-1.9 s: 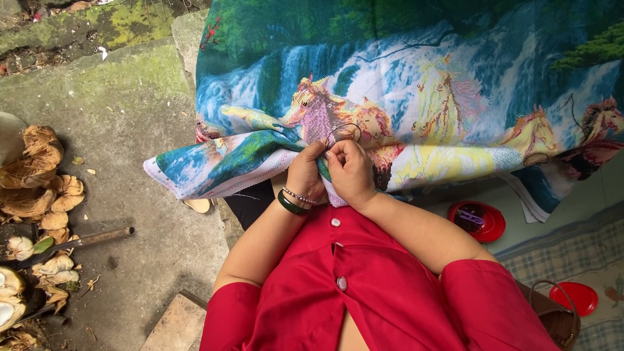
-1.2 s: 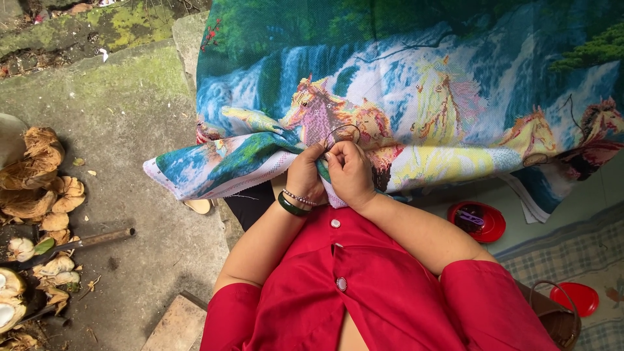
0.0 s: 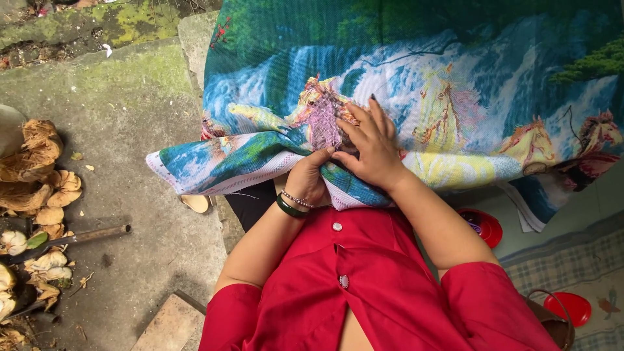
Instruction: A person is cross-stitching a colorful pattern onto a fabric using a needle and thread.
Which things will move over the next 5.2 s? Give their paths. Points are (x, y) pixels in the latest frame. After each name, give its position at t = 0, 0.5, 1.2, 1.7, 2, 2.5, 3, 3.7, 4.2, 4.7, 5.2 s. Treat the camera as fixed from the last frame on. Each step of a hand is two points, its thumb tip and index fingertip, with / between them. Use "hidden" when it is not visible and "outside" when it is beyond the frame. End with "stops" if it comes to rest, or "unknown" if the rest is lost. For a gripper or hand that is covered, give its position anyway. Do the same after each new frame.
needle with dark thread: (334, 147) (341, 109) (427, 100) (340, 147) (340, 147) (339, 148) (339, 147) (339, 149) (340, 150) (341, 153) (333, 152)
right hand: (336, 155)/(342, 121) (352, 111)/(350, 113) (461, 81)/(461, 81) (345, 149)/(347, 145) (346, 151)/(347, 147) (345, 150)/(346, 146) (345, 149)/(345, 145) (346, 148)/(345, 146) (347, 148)/(346, 147) (347, 151)/(349, 148) (344, 146)/(337, 141)

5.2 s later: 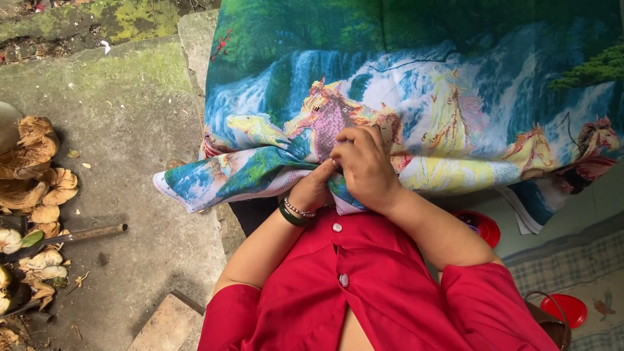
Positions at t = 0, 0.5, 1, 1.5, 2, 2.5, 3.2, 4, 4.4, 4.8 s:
needle with dark thread: (333, 159) (470, 136) (345, 152) (342, 153) (342, 155) (342, 156) (342, 156) (336, 156) (423, 111) (370, 147)
left hand: (333, 159)/(354, 152) (330, 151)/(346, 142) (328, 154)/(343, 151) (330, 155)/(344, 152) (331, 157)/(341, 154) (332, 158)/(342, 155) (332, 159)/(343, 154) (335, 160)/(349, 153) stops
right hand: (345, 153)/(338, 148) (528, 124)/(529, 130) (350, 156)/(349, 151) (348, 154)/(348, 149) (348, 154)/(348, 150) (349, 155)/(347, 151) (349, 155)/(348, 152) (347, 150)/(338, 146) (472, 88)/(474, 94) (382, 135)/(379, 132)

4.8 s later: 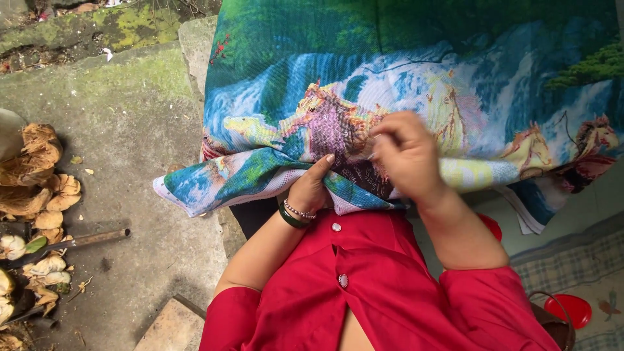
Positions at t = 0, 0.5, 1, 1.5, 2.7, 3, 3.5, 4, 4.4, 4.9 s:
needle with dark thread: (370, 148) (344, 153) (343, 154) (341, 154) (332, 155) (355, 145) (407, 139) (344, 152) stops
right hand: (381, 136)/(378, 133) (349, 156)/(348, 151) (349, 155)/(348, 152) (348, 154)/(348, 151) (340, 158)/(336, 152) (375, 113)/(374, 112) (431, 116)/(434, 118) (351, 156)/(349, 150) stops

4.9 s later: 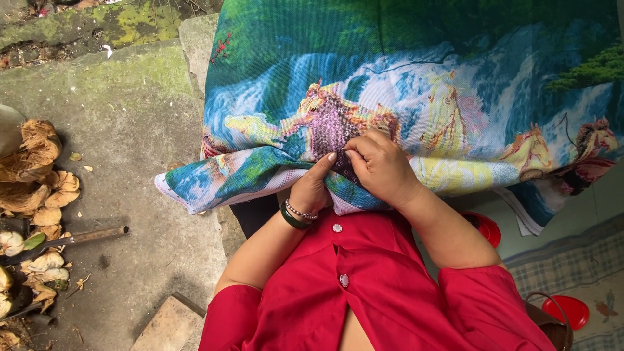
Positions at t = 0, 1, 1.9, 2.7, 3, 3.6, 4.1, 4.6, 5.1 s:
needle with dark thread: (343, 150) (341, 152) (404, 94) (344, 151) (344, 151) (343, 151) (342, 153) stops
right hand: (350, 151)/(349, 148) (347, 151)/(347, 149) (452, 69)/(451, 71) (350, 153)/(351, 148) (349, 154)/(350, 149) (348, 153)/(349, 149) stops

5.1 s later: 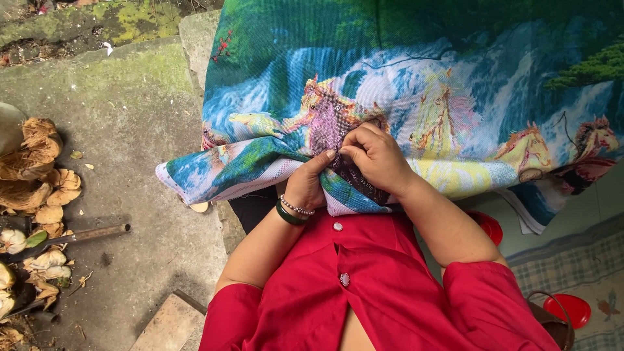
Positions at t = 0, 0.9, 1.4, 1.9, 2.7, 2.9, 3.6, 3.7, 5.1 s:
needle with dark thread: (338, 151) (448, 99) (343, 152) (341, 151) (340, 149) (339, 149) (448, 100) (438, 103) (341, 152)
right hand: (345, 148)/(347, 144) (496, 82)/(494, 89) (348, 154)/(348, 148) (346, 151)/(347, 148) (345, 149)/(345, 147) (345, 146)/(345, 138) (494, 85)/(491, 91) (472, 92)/(470, 96) (348, 152)/(347, 148)

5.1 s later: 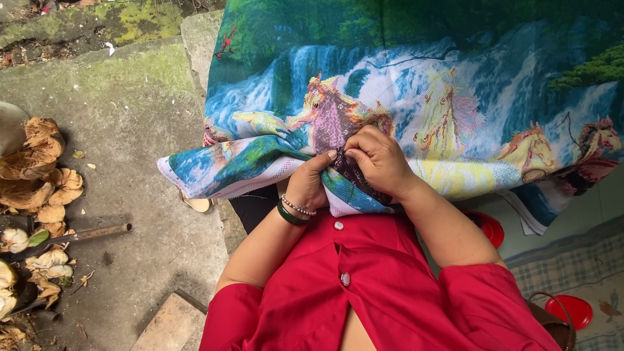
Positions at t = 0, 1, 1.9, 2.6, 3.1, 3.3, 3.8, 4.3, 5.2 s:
needle with dark thread: (342, 151) (382, 135) (345, 147) (339, 144) (337, 144) (340, 144) (341, 142) (325, 182) (345, 148)
right hand: (349, 151)/(348, 148) (411, 106)/(415, 105) (352, 152)/(349, 145) (351, 154)/(350, 144) (355, 140)/(347, 143) (356, 138)/(346, 141) (351, 146)/(346, 138) (336, 191)/(334, 187) (352, 152)/(350, 145)

